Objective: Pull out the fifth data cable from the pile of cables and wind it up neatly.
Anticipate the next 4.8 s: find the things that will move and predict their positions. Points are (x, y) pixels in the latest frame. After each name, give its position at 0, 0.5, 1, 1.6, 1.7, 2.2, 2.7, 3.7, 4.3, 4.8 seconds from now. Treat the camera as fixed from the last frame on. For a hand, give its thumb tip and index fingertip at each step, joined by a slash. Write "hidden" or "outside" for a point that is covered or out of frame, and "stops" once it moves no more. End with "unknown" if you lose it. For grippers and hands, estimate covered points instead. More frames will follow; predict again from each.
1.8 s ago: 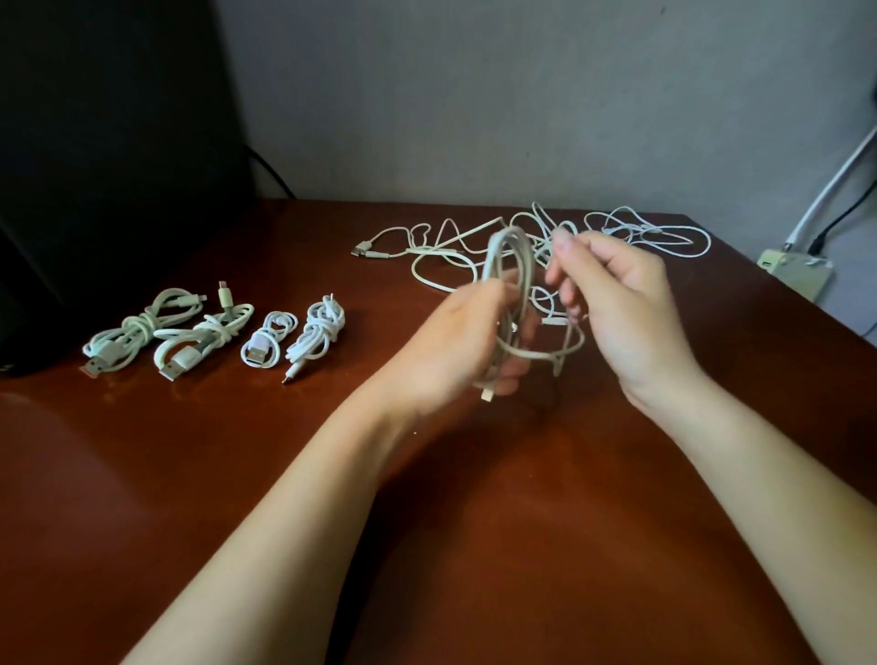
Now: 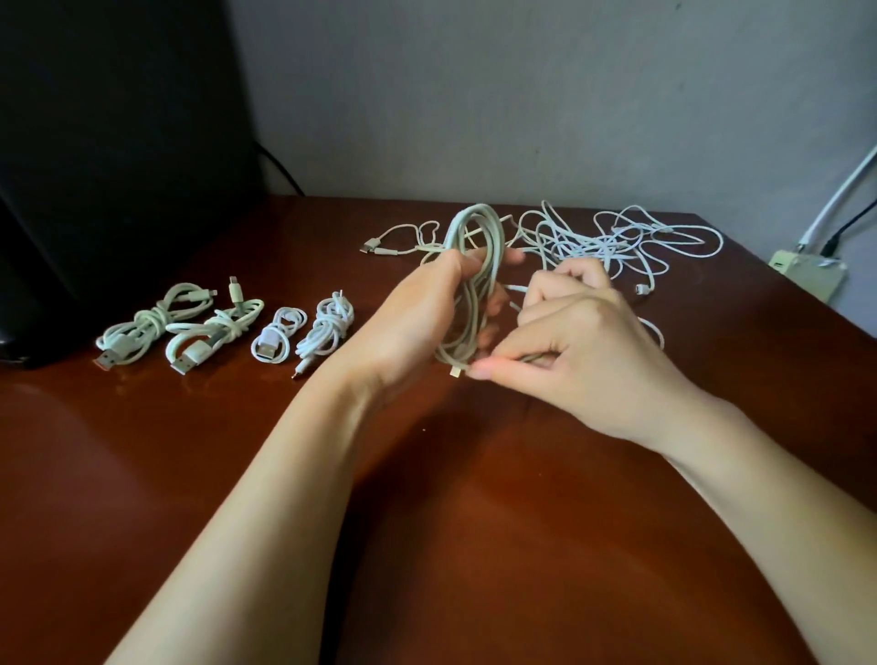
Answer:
long thick white data cable: (474, 288) (511, 285) (488, 284) (483, 280) (482, 280) (448, 267) (458, 260) (418, 246) (362, 229) (358, 230)
right hand: (466, 359)/(500, 375) (460, 373)/(510, 368) (503, 312)/(490, 304) (597, 221)/(594, 230) (633, 202)/(628, 211) (660, 227)/(659, 222) (594, 239)/(569, 251) (559, 251)/(533, 277) (558, 264)/(560, 270) (542, 292)/(530, 296)

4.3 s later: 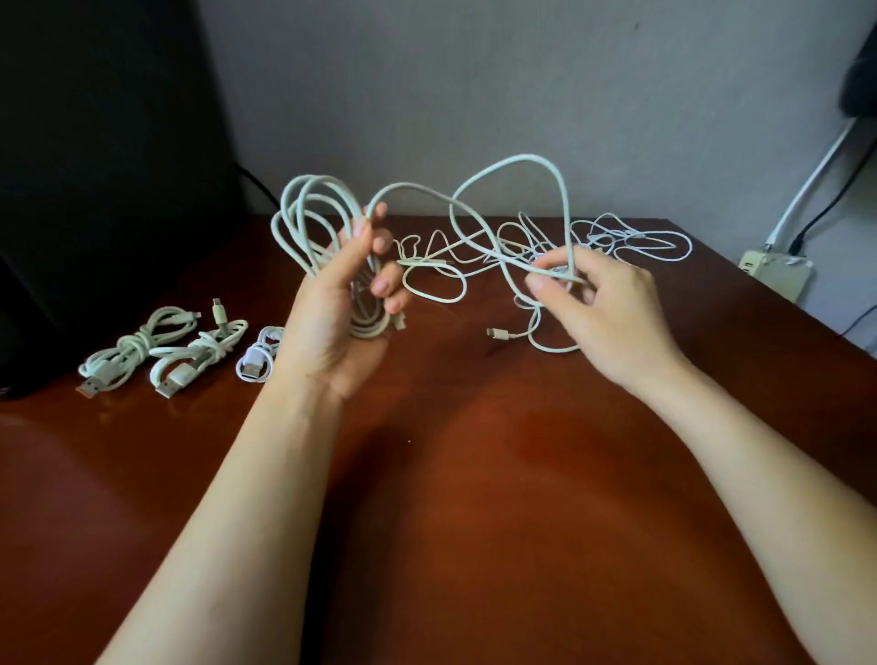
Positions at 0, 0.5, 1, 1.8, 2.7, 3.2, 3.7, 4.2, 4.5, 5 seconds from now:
long thick white data cable: (340, 250) (337, 250) (340, 252) (403, 268) (410, 281) (418, 297) (448, 299) (469, 306) (475, 317) (494, 339)
left hand: (379, 224)/(391, 208) (372, 225)/(384, 213) (376, 233)/(390, 217) (455, 269)/(476, 261) (413, 229)/(456, 249) (417, 235)/(459, 271) (444, 219)/(489, 303) (489, 253)/(517, 285) (478, 254)/(506, 329) (516, 281)/(532, 332)
right hand: (531, 275)/(534, 281) (518, 302)/(507, 307) (547, 304)/(528, 312) (499, 297)/(515, 270) (548, 249)/(521, 273) (483, 310)/(483, 353) (455, 334)/(484, 380) (450, 347)/(475, 395) (512, 279)/(502, 315) (518, 284)/(518, 277)

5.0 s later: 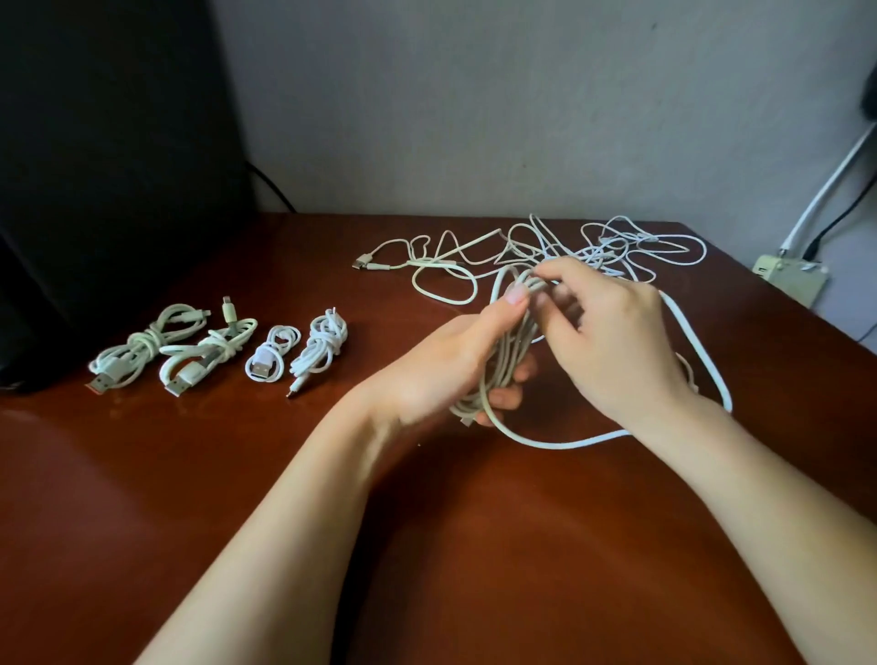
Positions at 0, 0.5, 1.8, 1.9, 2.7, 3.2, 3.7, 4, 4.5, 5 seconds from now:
long thick white data cable: (507, 343) (510, 364) (520, 391) (521, 392) (381, 281) (415, 293) (475, 332) (482, 321) (371, 275) (394, 288)
left hand: (532, 285)/(545, 336) (543, 298)/(564, 360) (526, 398)/(553, 420) (533, 396)/(565, 402) (386, 270)/(414, 240) (417, 276)/(447, 258) (488, 325)/(515, 345) (480, 329)/(498, 355) (363, 263)/(393, 251) (393, 264)/(421, 259)
right hand: (532, 288)/(532, 280) (532, 300)/(507, 283) (557, 325)/(496, 290) (556, 322)/(498, 290) (479, 347)/(463, 343) (448, 398)/(440, 402) (480, 390)/(520, 339) (481, 393)/(513, 347) (511, 349)/(515, 364) (510, 275)/(507, 324)

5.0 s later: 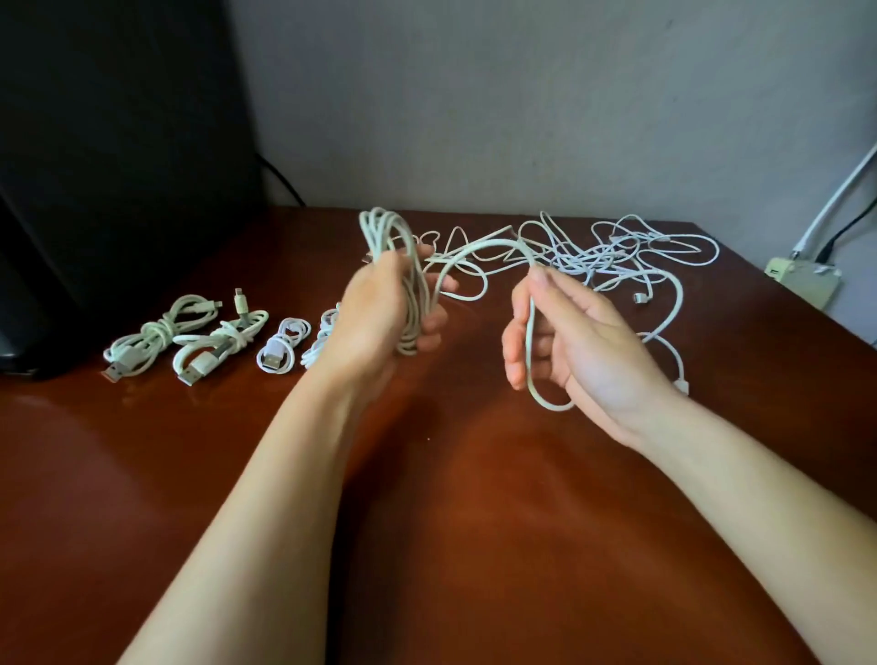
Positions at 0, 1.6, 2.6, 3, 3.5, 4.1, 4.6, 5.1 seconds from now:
long thick white data cable: (407, 281) (527, 314) (484, 306) (427, 290) (450, 285) (411, 275) (482, 319) (474, 308)
left hand: (406, 257)/(434, 253) (539, 275)/(553, 328) (497, 325)/(508, 304) (444, 293)/(451, 264) (455, 247)/(471, 254) (412, 227)/(442, 221) (505, 283)/(533, 295) (497, 270)/(522, 287)
right hand: (524, 270)/(520, 319) (542, 271)/(542, 302) (492, 318)/(506, 327) (460, 368)/(461, 366) (458, 359)/(447, 363) (492, 319)/(518, 351) (503, 322)/(533, 325) (522, 285)/(525, 323)

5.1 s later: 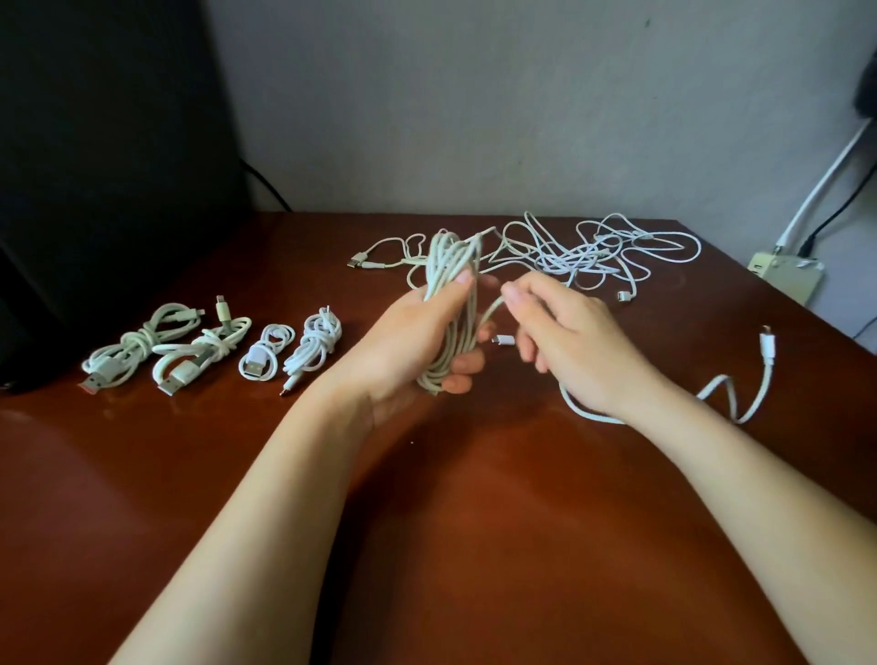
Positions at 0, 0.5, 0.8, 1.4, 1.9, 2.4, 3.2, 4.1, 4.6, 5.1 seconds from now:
long thick white data cable: (455, 311) (408, 279) (441, 298) (479, 321) (472, 316) (478, 313) (383, 270) (442, 303) (474, 368) (479, 395)
left hand: (476, 272)/(501, 289) (400, 219)/(450, 239) (451, 241)/(480, 264) (526, 295)/(518, 332) (550, 357)/(551, 339) (519, 347)/(521, 331) (427, 266)/(419, 231) (470, 264)/(522, 293) (521, 360)/(519, 389) (498, 419)/(539, 442)
right hand: (501, 287)/(506, 325) (517, 279)/(506, 299) (533, 267)/(531, 272) (520, 270)/(519, 284) (491, 293)/(499, 289) (481, 308)/(491, 304) (445, 343)/(425, 353) (496, 282)/(507, 333) (513, 327)/(456, 269) (513, 345)/(471, 339)

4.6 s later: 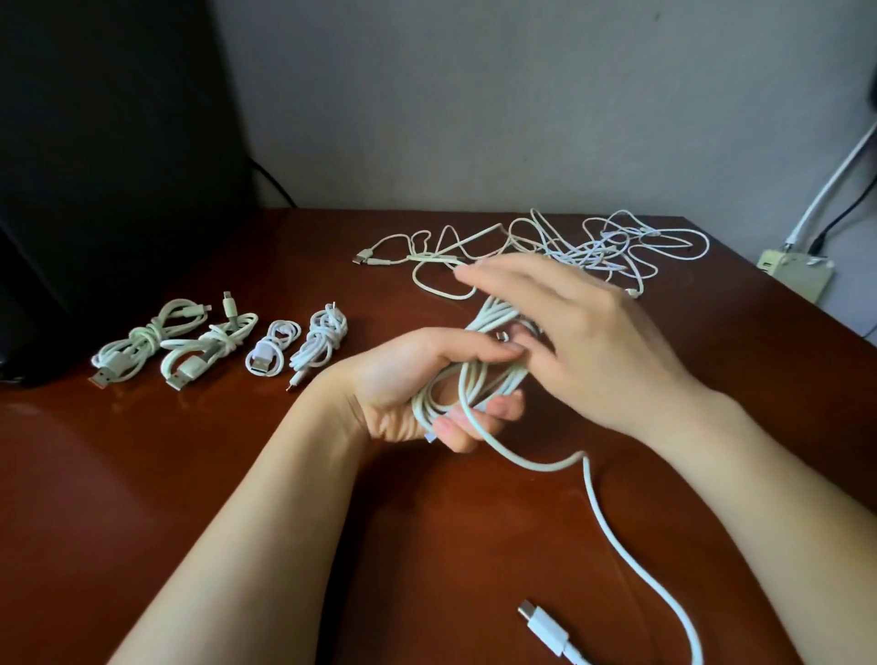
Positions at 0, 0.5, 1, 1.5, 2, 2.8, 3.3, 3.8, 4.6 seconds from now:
long thick white data cable: (480, 365) (485, 392) (480, 393) (504, 378) (499, 365) (563, 301) (585, 282) (552, 310) (601, 260)
left hand: (527, 357)/(526, 386) (504, 416)/(546, 439) (510, 421)/(541, 429) (518, 403)/(543, 405) (504, 367)/(546, 360) (537, 305)/(559, 339) (519, 294)/(547, 313) (439, 251)/(461, 269) (589, 354)/(568, 381)
right hand: (520, 324)/(463, 265) (519, 342)/(477, 335) (467, 321)/(492, 349) (503, 285)/(551, 345) (484, 295)/(503, 328) (584, 230)/(590, 294) (618, 221)/(613, 282) (569, 241)/(568, 297) (643, 213)/(623, 259)

